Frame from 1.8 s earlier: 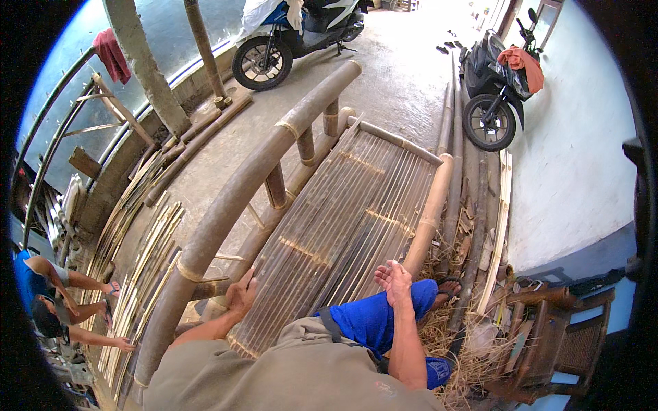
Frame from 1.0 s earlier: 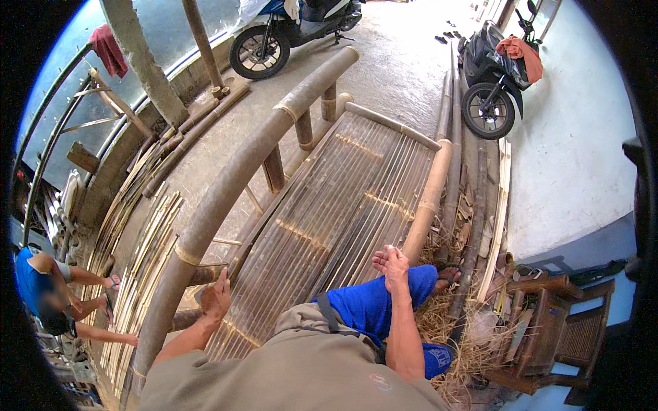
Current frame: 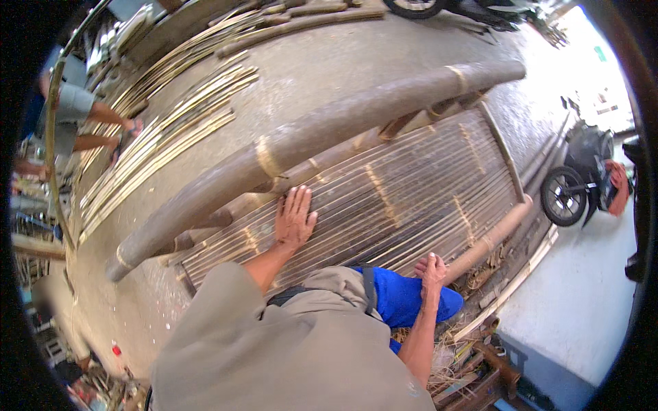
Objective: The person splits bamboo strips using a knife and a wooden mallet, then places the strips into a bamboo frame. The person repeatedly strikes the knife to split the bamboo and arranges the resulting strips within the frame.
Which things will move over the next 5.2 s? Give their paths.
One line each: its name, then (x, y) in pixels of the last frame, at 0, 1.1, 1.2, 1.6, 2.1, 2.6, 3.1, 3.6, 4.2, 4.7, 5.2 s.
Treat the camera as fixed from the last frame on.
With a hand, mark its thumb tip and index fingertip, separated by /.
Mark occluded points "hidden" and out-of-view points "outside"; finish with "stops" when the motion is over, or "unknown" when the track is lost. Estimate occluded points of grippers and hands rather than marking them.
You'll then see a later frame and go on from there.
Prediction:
long thin bamboo strip: (327, 173) (320, 175) (319, 178) (311, 182) (327, 169) (320, 176) (294, 193) (275, 201) (254, 215) (259, 210) (252, 212)
left hand: (315, 213)/(308, 190) (316, 213)/(306, 190) (315, 212)/(306, 188) (287, 222)/(272, 202) (279, 222)/(261, 205) (284, 222)/(266, 204) (286, 217)/(267, 201) (213, 258)/(199, 250) (215, 256)/(200, 249) (212, 258)/(204, 254) (211, 257)/(195, 249)
right hand: (433, 253)/(428, 253) (421, 254)/(421, 255) (420, 254)/(420, 254) (421, 255)/(420, 255) (415, 258)/(418, 260) (414, 265)/(416, 264) (395, 258)/(401, 258) (365, 243)/(370, 239) (277, 217)/(279, 207) (277, 207)/(278, 196) (272, 204)/(279, 193)

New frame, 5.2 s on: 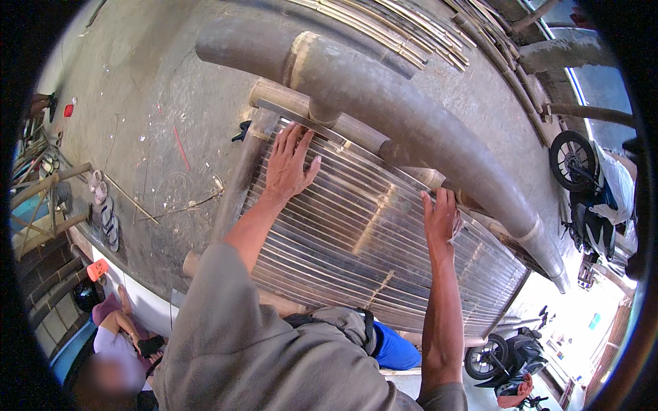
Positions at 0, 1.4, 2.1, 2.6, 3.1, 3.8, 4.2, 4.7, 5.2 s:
long thin bamboo strip: (413, 183) (420, 189) (430, 196) (433, 199) (432, 198) (429, 198) (427, 195) (428, 203) (437, 201)
left hand: (316, 157)/(310, 131) (314, 155)/(305, 128) (310, 153)/(301, 123) (308, 153)/(301, 123) stops
right hand: (425, 194)/(437, 193) (407, 209)/(421, 186) (410, 202)/(427, 185) (432, 216)/(451, 207) (444, 211)/(455, 205) (441, 209)/(454, 209) (438, 219)/(451, 210) (435, 221)/(448, 211) (429, 215)/(448, 202)

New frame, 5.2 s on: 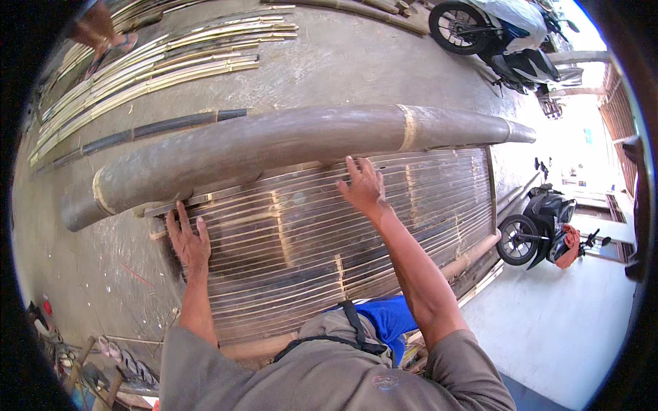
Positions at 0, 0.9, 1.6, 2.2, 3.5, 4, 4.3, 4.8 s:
long thin bamboo strip: (329, 169) (335, 171) (329, 172) (332, 172) (409, 223) (424, 244) (430, 242) (442, 267)
left hand: (197, 219)/(178, 203) (198, 222)/(177, 205) (197, 220)/(176, 204) (194, 221)/(166, 212) (185, 210)/(164, 198) (313, 234)/(304, 218) (382, 270)/(372, 278) (414, 246)/(406, 242)
right hand: (337, 184)/(345, 159) (298, 203)/(299, 175) (300, 202)/(308, 170) (308, 187)/(321, 172) (377, 234)/(394, 223) (405, 248)/(417, 244) (432, 252)/(424, 246) (441, 268)/(437, 264)

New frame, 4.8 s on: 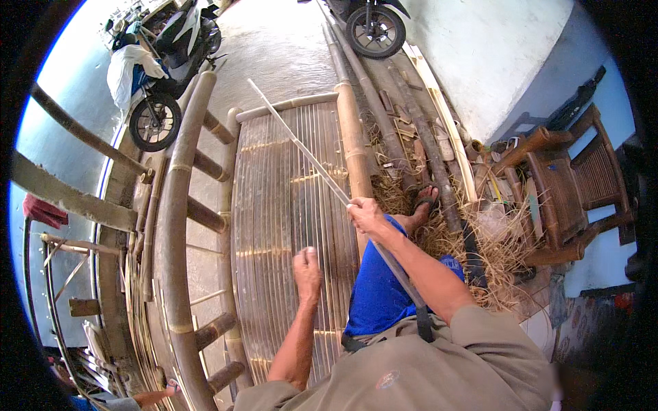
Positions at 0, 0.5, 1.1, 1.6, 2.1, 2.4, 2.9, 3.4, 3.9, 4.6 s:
long thin bamboo strip: (347, 202) (376, 177) (385, 191) (414, 231) (402, 136) (413, 114) (445, 102) (451, 161) (466, 203) (475, 260)
knife with wooden handle: hidden hidden (427, 293) (427, 293) (427, 293) (413, 291) (421, 287) (439, 288) (431, 295) (442, 270)
left hand: (309, 250)/(311, 250) (280, 243)/(261, 238) (271, 241)/(252, 236) (313, 165)/(308, 145) (410, 48)/(412, 63) (422, 65)/(421, 71) (458, 28)/(459, 44) (451, 78)/(462, 103) (466, 147)/(472, 170) (484, 225)/(465, 227)
right hand: (347, 206)/(344, 209) (418, 216)/(422, 216) (407, 224)/(412, 230) (417, 270)/(418, 276) (419, 278)/(422, 278) (401, 314)/(415, 313) (409, 295)/(420, 295) (426, 293)/(424, 297) (417, 305)/(417, 305) (420, 282)/(424, 285)

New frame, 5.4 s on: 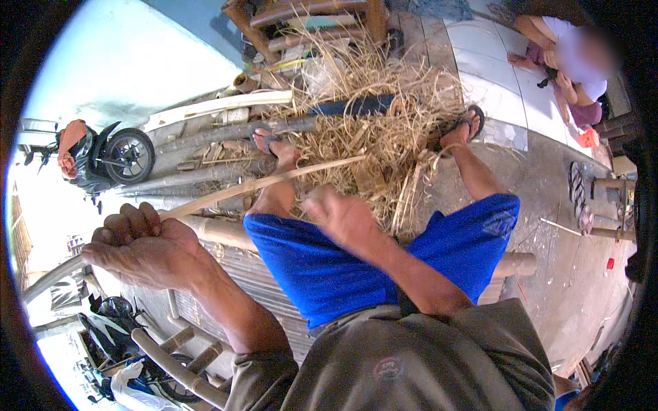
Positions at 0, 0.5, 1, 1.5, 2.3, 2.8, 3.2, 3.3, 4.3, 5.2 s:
long thin bamboo strip: (173, 214) (167, 205) (194, 203) (193, 218) (190, 217) (188, 212) (241, 176) (239, 172) (252, 159) (252, 158)
knife with wooden handle: (296, 189) (313, 175) (260, 200) (240, 210) (284, 187) (342, 172) (346, 171) (332, 171) (256, 153) (254, 158)
left hand: (78, 249)/(115, 240) (77, 240)/(110, 226) (103, 235)/(146, 230) (116, 234)/(149, 245) (117, 232)/(145, 247) (111, 220)/(134, 239) (158, 196)/(200, 194) (158, 186)/(200, 190) (169, 168)/(207, 170) (180, 157)/(217, 168)
right hand: (306, 207)/(324, 197) (341, 194)/(352, 187) (298, 235)/(310, 218) (278, 250)/(294, 228) (299, 228)/(312, 212) (344, 186)/(354, 187) (345, 187)/(358, 192) (335, 194)/(343, 185) (284, 205)/(303, 195) (294, 215)/(307, 203)

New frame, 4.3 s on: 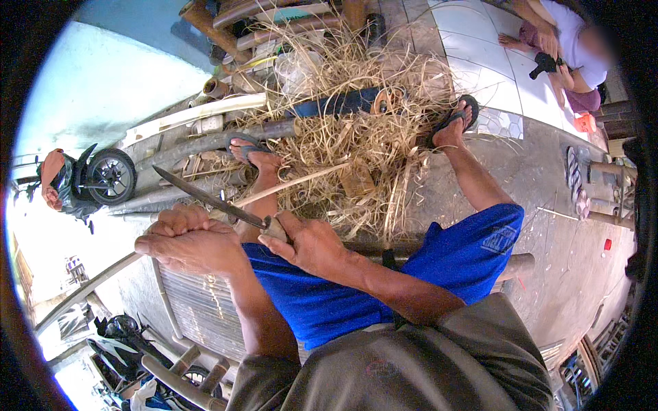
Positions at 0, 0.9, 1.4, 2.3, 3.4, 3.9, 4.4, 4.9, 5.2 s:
long thin bamboo strip: (218, 214) (217, 213) (212, 208) (203, 198) (199, 190) (199, 194) (211, 205) (218, 218) (214, 218)
knife with wooden handle: (221, 204) (222, 209) (287, 186) (307, 185) (332, 169) (345, 168) (297, 189) (272, 211) (273, 196)
left hand: (132, 248)/(173, 234) (139, 233)/(182, 229) (135, 228)/(182, 230) (126, 213)/(159, 214) (118, 198)/(146, 203) (117, 206)/(145, 207) (137, 218)/(172, 223) (152, 226)/(185, 239) (150, 227)/(177, 239)
right hand: (265, 243)/(284, 226) (277, 252)/(290, 233) (299, 213)/(314, 206) (317, 200)/(328, 195) (335, 184)/(348, 182) (359, 186)/(373, 195) (315, 214)/(329, 207) (293, 233)/(307, 225) (293, 229)/(310, 223)

